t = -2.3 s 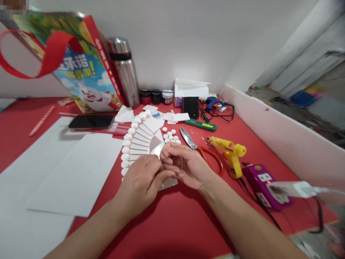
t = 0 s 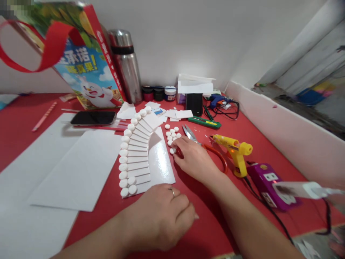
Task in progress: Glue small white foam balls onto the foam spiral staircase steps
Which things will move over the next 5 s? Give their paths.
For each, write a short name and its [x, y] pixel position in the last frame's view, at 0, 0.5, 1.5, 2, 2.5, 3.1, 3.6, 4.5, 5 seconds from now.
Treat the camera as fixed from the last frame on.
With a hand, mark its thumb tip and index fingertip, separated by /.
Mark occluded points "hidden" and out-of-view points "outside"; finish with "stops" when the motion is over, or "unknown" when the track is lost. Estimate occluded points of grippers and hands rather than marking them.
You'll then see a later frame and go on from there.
yellow hot glue gun: [235, 150] [235, 150] [235, 150] [235, 150] [235, 150] [235, 146] [209, 139] [204, 142] [194, 145]
small white foam ball: [172, 150] [171, 152] [168, 161] [157, 153] [148, 148] [147, 145] [141, 141] [151, 148] [151, 146]
left hand: [190, 215]/[188, 216] [187, 207]/[185, 208] [162, 161]/[173, 154] [157, 157]/[159, 149] [148, 149]/[149, 142] [146, 148]/[148, 142] [141, 143]/[142, 137] [150, 145]/[153, 144] [149, 143]/[152, 143]
right hand: [178, 152]/[172, 148] [178, 154]/[176, 147] [170, 156]/[169, 165] [173, 170]/[173, 177] [212, 163]/[215, 165] [229, 155]/[243, 165] [188, 151]/[183, 159] [195, 151]/[194, 163] [187, 157]/[196, 174]

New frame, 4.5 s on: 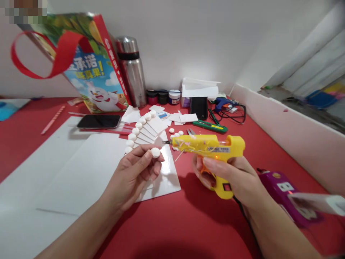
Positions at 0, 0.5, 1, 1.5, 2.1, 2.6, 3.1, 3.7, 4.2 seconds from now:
yellow hot glue gun: [213, 150] [193, 154] [188, 156] [190, 155] [190, 155] [188, 156] [188, 152] [198, 143] [194, 143]
small white foam ball: [155, 153] [155, 151] [156, 151] [155, 150] [156, 151] [154, 149] [154, 149] [136, 173] [137, 175]
left hand: [155, 151]/[158, 149] [153, 148]/[156, 148] [154, 150]/[157, 148] [152, 149]/[152, 147] [154, 150]/[155, 148] [152, 149]/[151, 144] [152, 150]/[150, 146] [138, 181]/[136, 178] [139, 180]/[131, 186]
right hand: [203, 158]/[202, 171] [194, 164]/[203, 183] [192, 165]/[202, 183] [193, 164]/[202, 182] [192, 165]/[202, 183] [192, 165]/[205, 185] [202, 154]/[194, 163] [205, 144]/[200, 153] [203, 145]/[200, 154]

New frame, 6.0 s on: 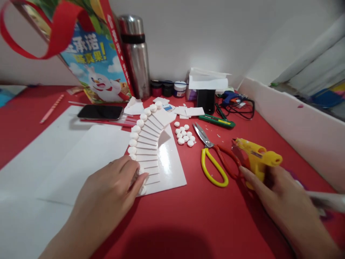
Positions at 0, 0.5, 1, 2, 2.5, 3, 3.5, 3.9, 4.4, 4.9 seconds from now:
left hand: [141, 174]/[135, 180] [142, 172]/[135, 177] [137, 174]/[140, 175] [139, 170]/[141, 182] [140, 164]/[139, 155] [131, 147]/[134, 149] [138, 154]/[136, 146] [142, 157]/[136, 145] stops
right hand: [244, 166]/[256, 175] [167, 180]/[165, 172] [149, 169]/[152, 172] [156, 168]/[153, 172] [159, 159]/[162, 158] [149, 172]/[151, 168] [151, 171]/[152, 172] [150, 172]/[151, 173] [153, 169]/[145, 172] [152, 173]/[147, 170]

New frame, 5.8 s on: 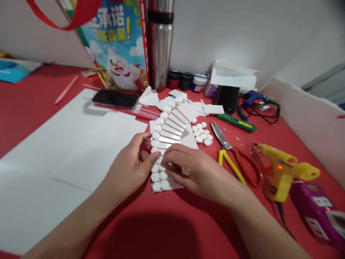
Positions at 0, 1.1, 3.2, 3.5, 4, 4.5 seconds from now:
left hand: [160, 150]/[153, 136] [155, 149]/[154, 137] [148, 120]/[147, 109] [150, 121]/[148, 111] [155, 123]/[152, 114] [157, 127]/[157, 116]
right hand: [171, 170]/[164, 170] [168, 166]/[166, 165] [201, 136]/[201, 135] [202, 136]/[201, 137] [222, 140]/[217, 139] [216, 147]/[208, 143]

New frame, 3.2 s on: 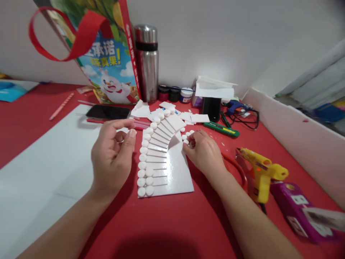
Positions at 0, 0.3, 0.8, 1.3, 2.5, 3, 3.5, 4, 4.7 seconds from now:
yellow hot glue gun: [262, 166] [262, 166] [262, 166] [262, 166] [262, 166] [262, 166] [252, 167] [234, 167] [223, 174]
small white foam ball: hidden hidden [196, 150] [195, 150] [168, 153] [166, 154] [171, 160] [167, 153] [169, 155]
left hand: [135, 134]/[134, 124] [137, 134]/[135, 125] [141, 135]/[139, 128] [143, 139]/[143, 130] [169, 158]/[168, 147] [168, 157]/[169, 147] [171, 162]/[173, 155] [166, 153]/[167, 149] [171, 155]/[169, 151]
right hand: [188, 143]/[189, 143] [189, 144]/[188, 145] [206, 146]/[202, 146] [202, 153]/[195, 150] [195, 159]/[189, 150] [266, 195]/[274, 195] unknown

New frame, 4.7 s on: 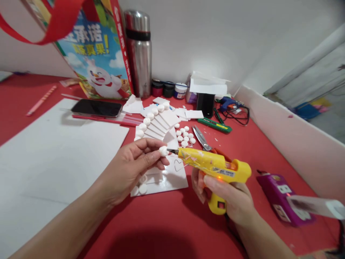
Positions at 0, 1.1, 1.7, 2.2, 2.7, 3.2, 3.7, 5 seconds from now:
yellow hot glue gun: [218, 168] [217, 167] [249, 162] [251, 154] [249, 156] stops
small white foam ball: [164, 151] [164, 152] [160, 147] [166, 154] [164, 157] [159, 156] [161, 155] [148, 162]
white foam spiral staircase model: [154, 135] [154, 135] [154, 135] [154, 135] [154, 135] [154, 135] [154, 135] [153, 144]
left hand: [165, 151]/[164, 147] [164, 152]/[163, 148] [160, 148]/[158, 143] [166, 159]/[166, 150] [164, 161]/[162, 157] [158, 157]/[155, 159] [156, 151]/[154, 150] [145, 140]/[140, 143]
right hand: [204, 178]/[202, 190] [201, 177]/[204, 192] [228, 162]/[220, 164] [233, 153]/[245, 169] [262, 193]/[272, 176] [165, 162]/[163, 159] [165, 160]/[164, 157] [154, 164]/[151, 164]

